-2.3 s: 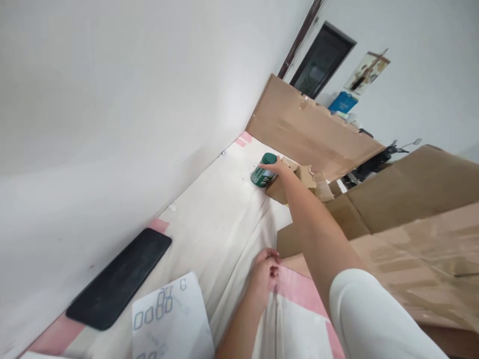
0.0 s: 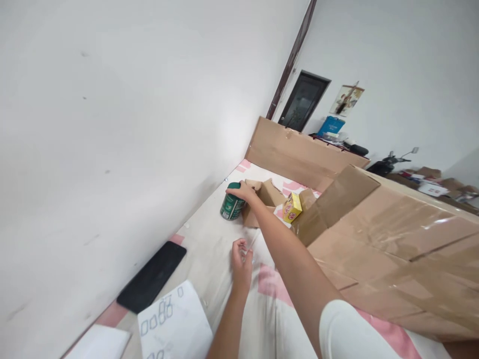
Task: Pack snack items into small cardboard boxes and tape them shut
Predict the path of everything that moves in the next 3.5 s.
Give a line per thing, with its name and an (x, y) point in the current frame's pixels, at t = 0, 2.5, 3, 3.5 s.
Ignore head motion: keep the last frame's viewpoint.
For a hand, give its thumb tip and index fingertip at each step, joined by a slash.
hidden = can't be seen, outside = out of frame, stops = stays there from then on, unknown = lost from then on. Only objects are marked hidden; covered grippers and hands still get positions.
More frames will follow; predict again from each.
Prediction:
green snack canister: (233, 201) outside stops
small cardboard box with torn flaps: (258, 204) outside stops
right hand: (227, 192)/(237, 185) outside unknown

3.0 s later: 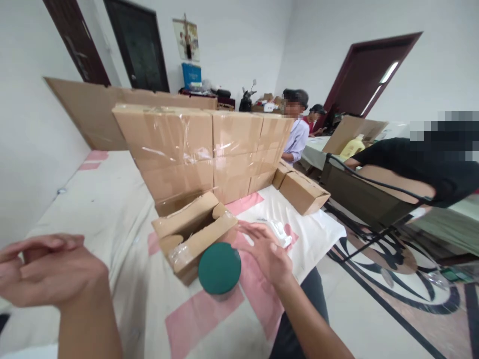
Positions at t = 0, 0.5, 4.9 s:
right hand: (273, 245)/(254, 228) (272, 244)/(251, 229) (232, 283)/(222, 250)

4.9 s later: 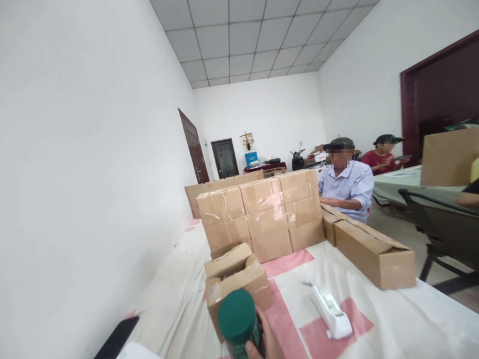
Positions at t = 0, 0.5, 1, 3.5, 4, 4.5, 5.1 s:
green snack canister: (241, 325) (239, 324) (238, 322) (232, 245) (217, 294) (226, 298) (226, 298)
small cardboard box with torn flaps: (237, 284) (237, 284) (237, 284) (230, 308) (229, 311) (229, 306) (229, 304)

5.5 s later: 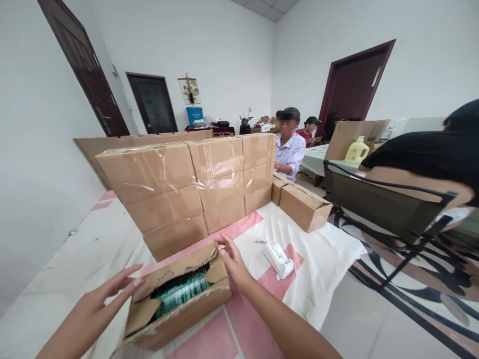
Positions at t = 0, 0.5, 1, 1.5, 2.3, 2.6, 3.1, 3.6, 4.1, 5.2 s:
left hand: (136, 277)/(139, 265) (138, 284)/(145, 280) (189, 305)/(192, 270) (284, 292)/(285, 277) (278, 246)/(278, 237) (277, 245)/(279, 239) (288, 273)/(283, 240) (292, 271)/(282, 240) (287, 272)/(283, 241) (291, 271)/(285, 241)
right hand: (221, 251)/(219, 234) (221, 307)/(211, 246) (215, 278)/(211, 240) (291, 253)/(285, 250) (286, 238)/(282, 235) (285, 238)/(284, 236) (283, 245)/(282, 237) (290, 264)/(293, 257) (290, 266)/(294, 258) (289, 265)/(295, 280)

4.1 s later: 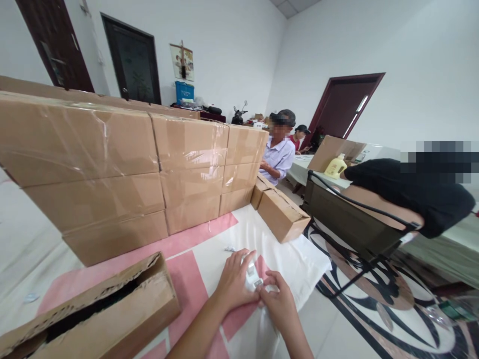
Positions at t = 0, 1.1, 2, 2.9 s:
right hand: (259, 287)/(265, 276) (258, 287)/(262, 302) unknown

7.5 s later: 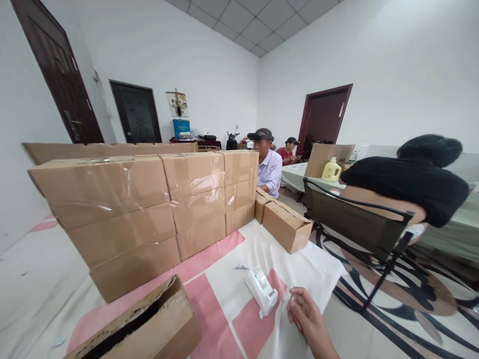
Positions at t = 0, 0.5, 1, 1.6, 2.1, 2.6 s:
small cardboard box with torn flaps: (142, 329) (142, 329) (142, 329) (142, 329) (127, 343) (128, 337)
strip of clear tape: (285, 297) (290, 299) outside hidden outside outside
right hand: (292, 300)/(289, 296) (297, 296)/(292, 292) outside outside outside/(128, 338) outside/(128, 340)

